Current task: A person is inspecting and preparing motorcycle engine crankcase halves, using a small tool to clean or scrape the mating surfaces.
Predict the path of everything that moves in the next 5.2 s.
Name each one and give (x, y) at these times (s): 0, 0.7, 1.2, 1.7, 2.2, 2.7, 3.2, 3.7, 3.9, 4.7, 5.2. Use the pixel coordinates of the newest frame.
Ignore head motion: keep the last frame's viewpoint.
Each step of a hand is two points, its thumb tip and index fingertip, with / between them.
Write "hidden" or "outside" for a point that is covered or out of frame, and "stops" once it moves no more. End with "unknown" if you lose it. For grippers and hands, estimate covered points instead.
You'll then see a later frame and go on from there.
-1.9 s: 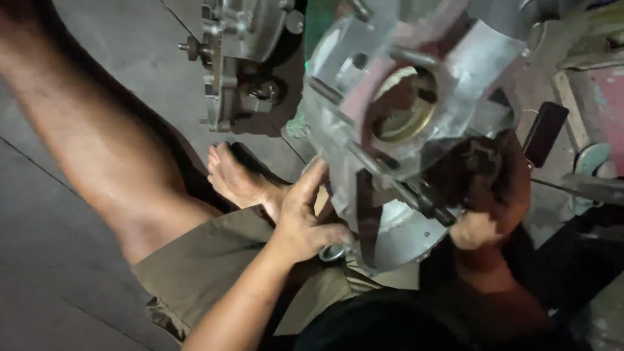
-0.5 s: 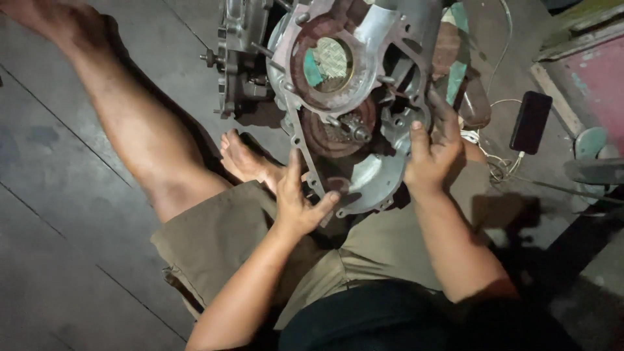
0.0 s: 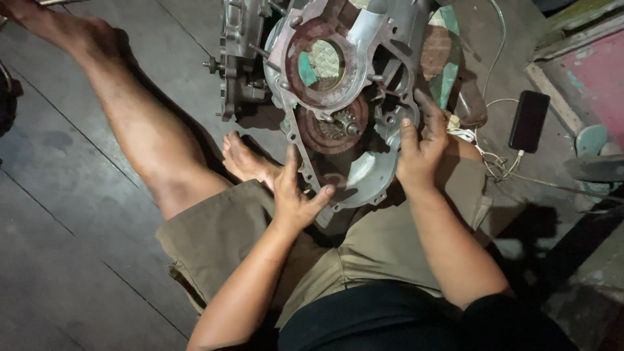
large silver crankcase half with studs: (349, 98) (371, 90) (453, 50) (443, 38) (418, 43) (409, 35) (409, 53) (409, 55) (418, 46) stops
long flat metal file: hidden hidden hidden hidden hidden hidden (450, 122) (564, 76) (549, 66) (398, 104) (314, 143)
left hand: (333, 192)/(291, 146) (365, 187)/(318, 135) (450, 133)/(449, 59) (418, 122)/(443, 62) (388, 140)/(394, 87) (378, 141)/(358, 84) (369, 141)/(361, 82) (367, 148)/(343, 101) (345, 157)/(323, 121) (370, 183)/(350, 150) (314, 181)/(319, 175)
right hand: (404, 119)/(419, 93) (393, 152)/(412, 121) (426, 130)/(414, 113) (432, 136)/(428, 113) (422, 104)/(433, 89) (403, 111)/(412, 81) (441, 138)/(457, 126) (505, 125)/(539, 105) (481, 133)/(525, 106) (390, 169)/(397, 155) (364, 135)/(380, 123)

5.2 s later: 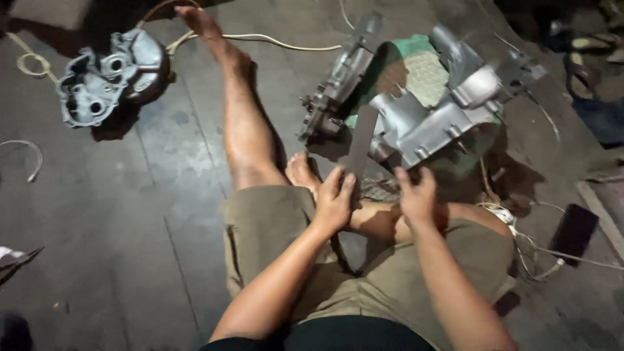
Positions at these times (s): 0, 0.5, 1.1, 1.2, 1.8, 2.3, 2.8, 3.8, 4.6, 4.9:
large silver crankcase half with studs: (450, 103) (450, 103) (467, 124) (471, 119) (498, 97) (495, 95) (487, 87) (493, 96) stops
long flat metal file: (359, 148) (354, 163) (357, 156) (371, 151) (411, 143) (405, 134) (407, 132) (380, 135) (387, 114) (363, 154)
left hand: (350, 177)/(354, 175) (353, 183)/(354, 187) (348, 175)/(349, 186) (354, 168)/(354, 179) (393, 149)/(378, 157) (392, 150)/(382, 150) (394, 143)/(382, 139) (369, 154)/(353, 149) (371, 139)/(359, 135) (355, 169)/(345, 169)
right hand: (402, 172)/(419, 169) (427, 174)/(426, 174) (439, 180)/(433, 179) (451, 182)/(451, 187) (431, 175)/(428, 173) (428, 177)/(427, 170) (428, 176)/(425, 173) stops

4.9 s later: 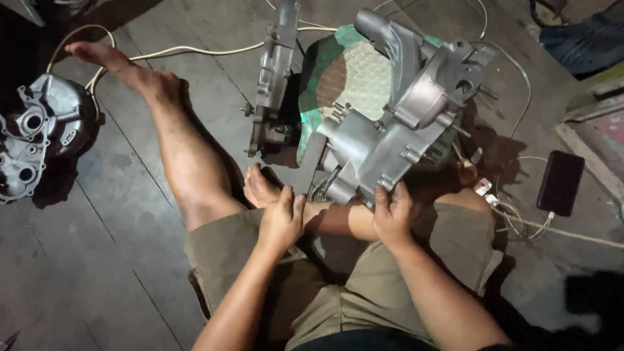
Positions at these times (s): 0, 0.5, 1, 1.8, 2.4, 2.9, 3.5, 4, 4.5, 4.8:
long flat metal file: (307, 171) (322, 126) (333, 101) (334, 148) (328, 156) (323, 174) (316, 183) (316, 197) (315, 191) (328, 177)
left hand: (302, 191)/(294, 192) (314, 147)/(299, 153) (321, 121)/(309, 130) (320, 167)/(304, 169) (320, 184)/(301, 184) (312, 199)/(300, 194) (312, 207)/(303, 208) (301, 233)/(304, 213) (311, 220)/(310, 206) (312, 205)/(308, 201)

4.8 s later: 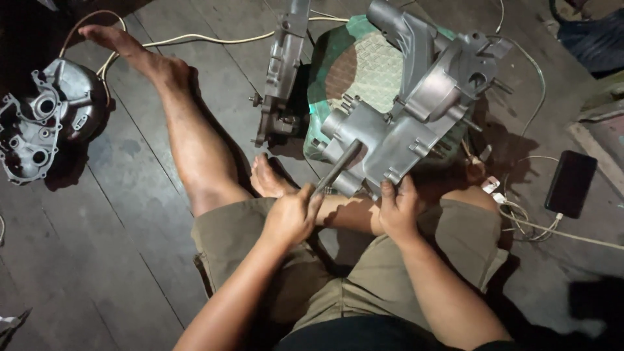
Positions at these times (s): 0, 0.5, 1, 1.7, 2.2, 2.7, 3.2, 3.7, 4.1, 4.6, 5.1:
long flat metal file: (335, 172) (336, 165) (346, 161) (320, 175) (363, 152) (357, 168) (354, 165) (357, 164) (365, 166) stops
left hand: (318, 200)/(314, 196) (321, 198)/(315, 195) (320, 188)/(315, 189) (323, 210)/(319, 213) (345, 199)/(328, 174) (345, 196)/(338, 176) (334, 187)/(338, 174) (336, 181)/(334, 167) (337, 182)/(338, 168) (317, 183)/(331, 178) (335, 184)/(338, 172)
right hand: (384, 178)/(381, 178) (382, 175)/(381, 176) (383, 179)/(381, 182) (406, 181)/(441, 170) (373, 206)/(382, 170) (368, 216)/(368, 187) (364, 214)/(370, 192) (375, 212)/(371, 173) (379, 212)/(387, 181) (384, 209)/(384, 176) (385, 208)/(383, 172)

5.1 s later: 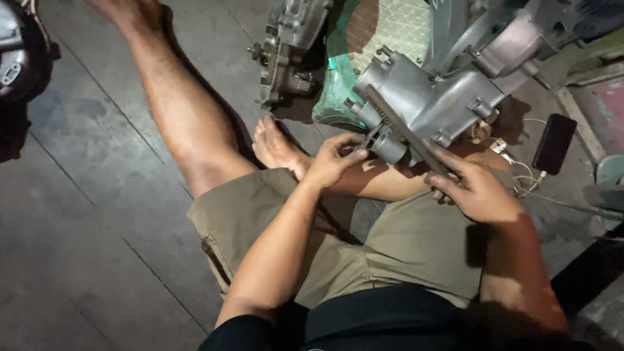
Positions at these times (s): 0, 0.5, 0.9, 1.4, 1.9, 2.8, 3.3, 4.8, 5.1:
large silver crankcase half with studs: (460, 73) (465, 75) (470, 79) (471, 72) (470, 75) (483, 75) (482, 64) (502, 70) (518, 64)
long flat metal file: (409, 135) (406, 141) (408, 142) (416, 141) (411, 93) (420, 110) (473, 105) (439, 165) (430, 148)
left hand: (364, 156)/(366, 142) (370, 156)/(369, 140) (369, 154)/(370, 141) (368, 153)/(369, 137) (373, 156)/(372, 140) (374, 158)/(373, 143) (370, 154)/(370, 139) (359, 159)/(359, 154) (359, 159)/(342, 138)
right hand: (432, 182)/(427, 144) (434, 185)/(433, 158) (437, 188)/(433, 166) (437, 192)/(437, 161) (422, 154)/(422, 129) (442, 163)/(445, 139) (481, 174)/(490, 138) (472, 198)/(455, 176) (455, 195)/(451, 167)

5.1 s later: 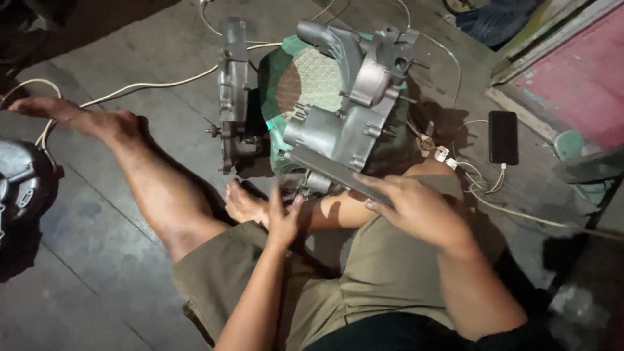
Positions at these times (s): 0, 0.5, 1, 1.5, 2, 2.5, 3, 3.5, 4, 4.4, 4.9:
long flat metal file: (336, 174) (272, 205) (287, 194) (305, 158) (302, 142) (300, 147) (293, 175) (295, 181) (285, 162) (293, 130) (300, 113)
left hand: (306, 197)/(288, 185) (272, 208)/(259, 193) (280, 218)/(284, 212) (294, 185)/(292, 194) (293, 165)/(294, 176) (291, 173)/(288, 189) (283, 195)/(282, 200) (287, 201)/(284, 205) (277, 181)/(273, 191) (284, 151)/(279, 164) (290, 135)/(282, 149)
right hand: (367, 206)/(362, 184) (334, 222)/(326, 204) (390, 143)/(394, 147) (395, 160)/(398, 158) (393, 161)/(398, 153) (394, 148)/(394, 147) (399, 150)/(399, 158) (399, 144)/(396, 149) (394, 150)/(396, 143) (394, 150)/(395, 148) (386, 141)/(391, 154)

